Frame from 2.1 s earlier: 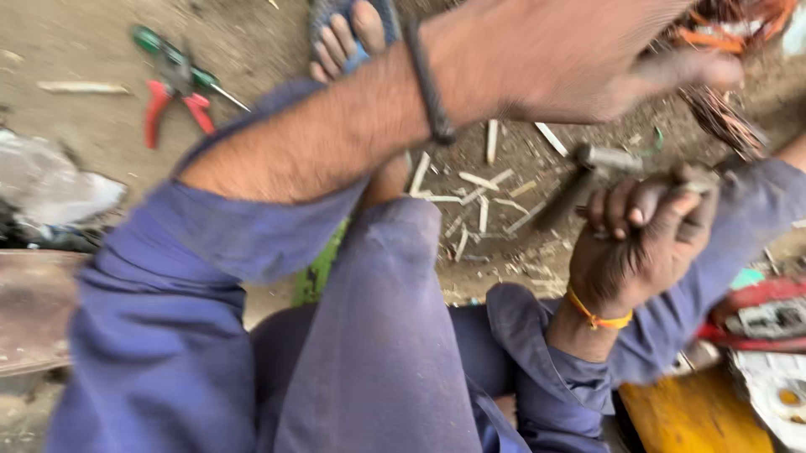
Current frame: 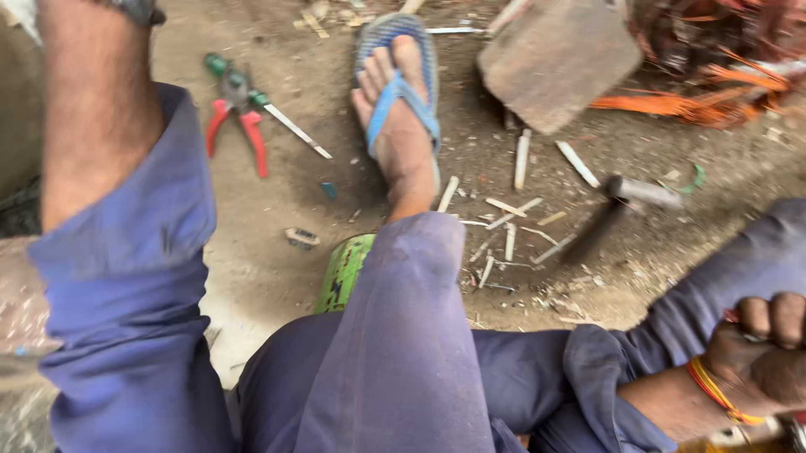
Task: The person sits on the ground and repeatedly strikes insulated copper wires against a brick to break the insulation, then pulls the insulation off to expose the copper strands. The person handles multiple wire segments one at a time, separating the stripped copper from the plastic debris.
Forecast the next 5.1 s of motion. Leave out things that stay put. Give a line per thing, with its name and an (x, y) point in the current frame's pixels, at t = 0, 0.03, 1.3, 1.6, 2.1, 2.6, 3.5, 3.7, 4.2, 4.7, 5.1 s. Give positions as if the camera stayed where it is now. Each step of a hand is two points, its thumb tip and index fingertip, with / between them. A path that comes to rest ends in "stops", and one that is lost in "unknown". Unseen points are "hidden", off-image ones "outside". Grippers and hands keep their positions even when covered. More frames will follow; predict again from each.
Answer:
metal hammer: (620, 209) (620, 209) (620, 209) (620, 209) (620, 209) (620, 209) (651, 207) (725, 213) (662, 106) (595, 109) (711, 195)
bundle of copper wire strands: (737, 321) (741, 323) (766, 319) (708, 243) (534, 222) (525, 89) (499, 83) (495, 86) (492, 93) stops
white insulation strip: hidden hidden hidden hidden (586, 233) (613, 106) hidden hidden (566, 81) (565, 83) (571, 75)
left hand: (304, 13)/outside (300, 18)/(299, 2) outside/(772, 83) outside (537, 227)/(505, 195) (518, 106)/(517, 89) (494, 89)/(483, 79) (464, 96)/(465, 77) (460, 103)/(463, 87) (462, 102)/(467, 88) (452, 107)/(461, 92)
right hand: outside/(804, 365) outside/(805, 364) outside (710, 255)/(684, 252) (551, 245)/(552, 226) (593, 214)/(643, 209) (613, 233)/(626, 238) (656, 237)/(662, 245) (560, 159)/(577, 175) (529, 159)/(541, 174) (597, 181)/(597, 187)

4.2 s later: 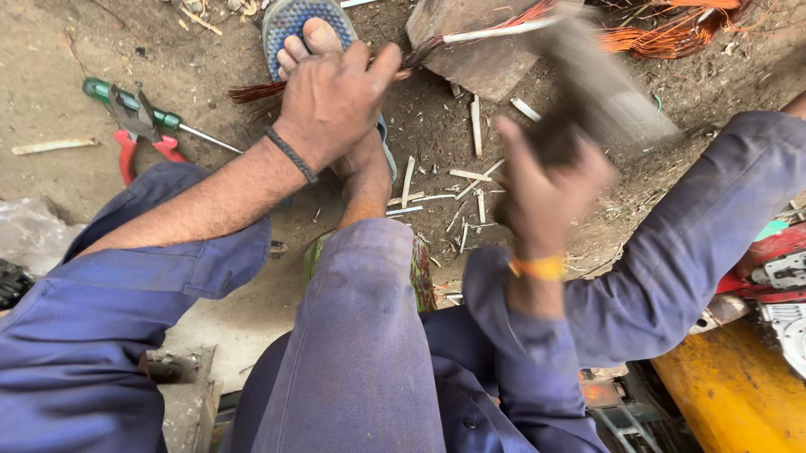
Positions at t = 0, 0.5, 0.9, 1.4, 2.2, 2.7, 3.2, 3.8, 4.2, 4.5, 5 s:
metal hammer: (586, 101) (518, 87) (647, 229) (523, 60) (537, 100) stops
bundle of copper wire strands: (422, 53) (423, 60) (419, 55) (415, 59) (423, 68) (415, 68) (412, 66) (411, 67) (445, 87) (476, 114) (435, 58)
white insulation strip: (497, 31) (495, 34) (501, 20) (474, 21) (502, 56) (490, 56) (484, 63) (590, 143) (583, 166) stops
left hand: (388, 71)/(387, 52) (389, 71)/(391, 53) (380, 78)/(386, 59) (372, 87)/(380, 66) (384, 93)/(386, 67) (383, 90)/(375, 73) (379, 86)/(373, 72) (376, 87)/(370, 75) (423, 107)/(389, 129) (461, 134)/(410, 158) (444, 74)/(419, 110)
right hand: (507, 125)/(529, 140) (477, 125)/(493, 139) (549, 147)/(551, 153) (494, 100)/(510, 120) (477, 67)/(467, 91) (531, 73)/(552, 61) (499, 90)/(519, 88) (627, 148)/(636, 143) (529, 116)/(502, 104) (589, 93)/(523, 96) (575, 84)/(563, 72)

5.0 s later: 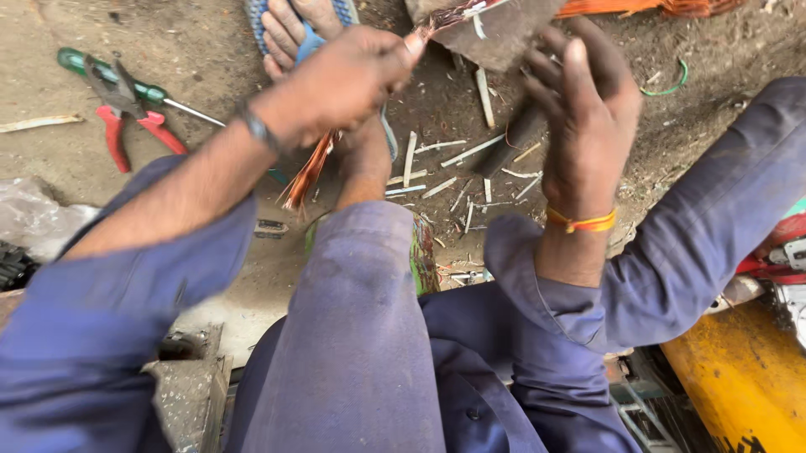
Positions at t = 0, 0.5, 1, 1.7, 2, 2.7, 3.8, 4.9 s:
metal hammer: (529, 120) (538, 93) (706, 213) (554, 83) (520, 91) (540, 88) (493, 115) (493, 115)
bundle of copper wire strands: (428, 28) (431, 29) (432, 31) (426, 33) (427, 39) (450, 24) (373, 32) hidden
left hand: (438, 46)/(411, 88) (427, 27)/(406, 85) (427, 35)/(405, 90) (428, 35)/(406, 90) (432, 39)/(401, 91) (439, 39)/(405, 80) (351, 27)/(358, 3) unknown
right hand: (585, 57)/(571, 42) (506, 105)/(543, 108) (616, 210)/(604, 210) (487, 88)/(505, 114) (480, 99)/(491, 114) (464, 111)/(483, 133) (533, 137)/(569, 108) (455, 148)/(497, 95)

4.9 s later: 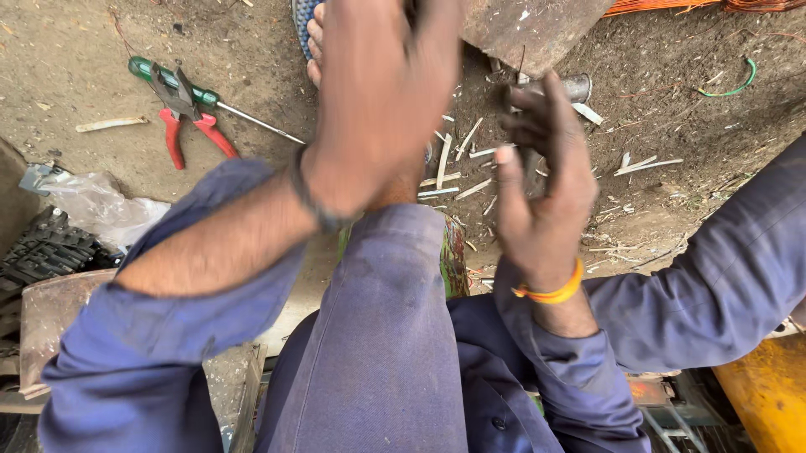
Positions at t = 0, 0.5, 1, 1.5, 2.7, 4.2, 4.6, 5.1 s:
metal hammer: (554, 101) (554, 101) (554, 101) (561, 111) (580, 64) (610, 99) (665, 176) (665, 176)
bundle of copper wire strands: hidden (442, 28) (416, 9) (431, 17) (462, 25) (468, 52) (534, 253) (557, 193)
right hand: (507, 143)/(559, 88) (564, 132)/(591, 97) (534, 137)/(577, 126) (540, 158)/(549, 170) (509, 110)/(525, 127) (573, 136)/(611, 118) (559, 260)/(585, 231) (556, 172)/(543, 184)

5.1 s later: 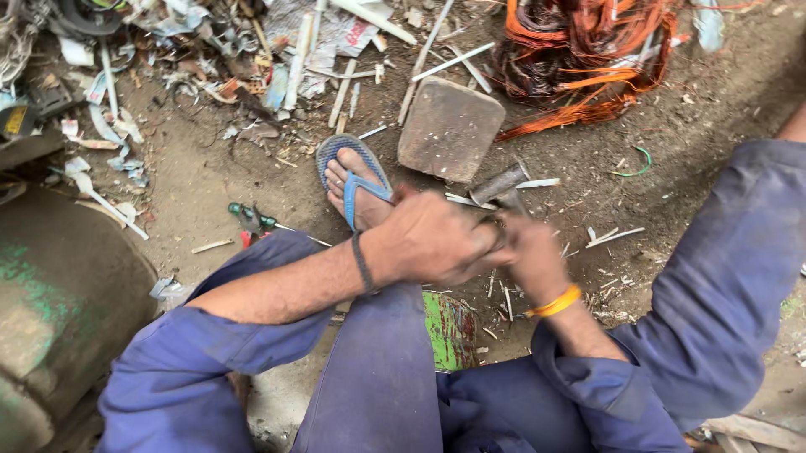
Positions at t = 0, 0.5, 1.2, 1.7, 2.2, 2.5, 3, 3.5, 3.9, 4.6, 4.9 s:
bundle of copper wire strands: (489, 232) (479, 216) (493, 210) (492, 240) (487, 231) (466, 248) (539, 203) (610, 182) (607, 175) (581, 173) (530, 179)
left hand: (504, 242)/(464, 231) (471, 203)/(447, 211) (483, 199)/(471, 198) (468, 207)/(443, 206) (469, 221)/(439, 221) (479, 226)/(448, 226) (473, 219)/(447, 146) (456, 193)/(438, 159) (450, 190)/(438, 163) (438, 188)/(427, 170) (473, 226)/(463, 177)
right hand: (492, 223)/(491, 236) (500, 219)/(501, 245) (561, 226)/(558, 272) (553, 257)/(562, 263) (516, 240)/(531, 217) (462, 256)/(469, 242) (523, 227)/(524, 220) (578, 208)/(584, 189) (581, 211)/(581, 184) (566, 213)/(581, 184) (517, 239)/(521, 189)

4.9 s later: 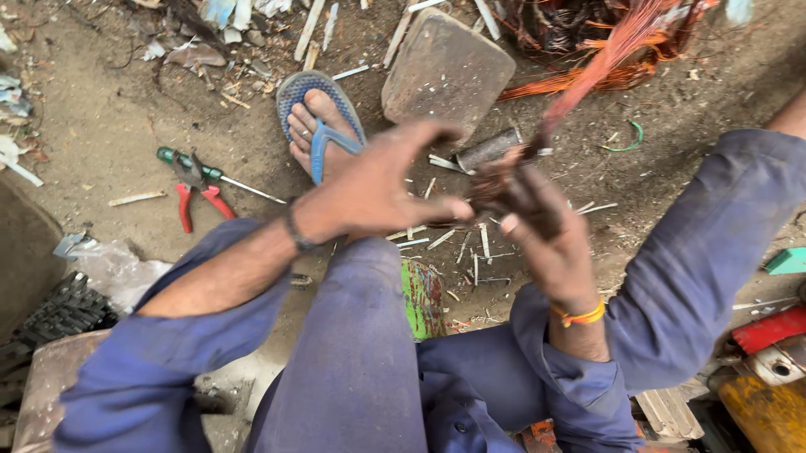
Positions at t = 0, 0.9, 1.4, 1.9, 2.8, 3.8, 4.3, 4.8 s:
bundle of copper wire strands: (529, 151) (116, 143) (575, 175) outside outside hidden hidden hidden
left hand: (464, 202)/(457, 142) (143, 141)/(130, 143) (513, 252)/(541, 179) (428, 173)/(421, 160) (408, 163)/(395, 141) (401, 164)/(388, 141) (401, 159)/(389, 133) (398, 160)/(389, 132)
right hand: (506, 218)/(516, 162) (565, 176)/(559, 155) (529, 196)/(529, 171) outside outside unknown

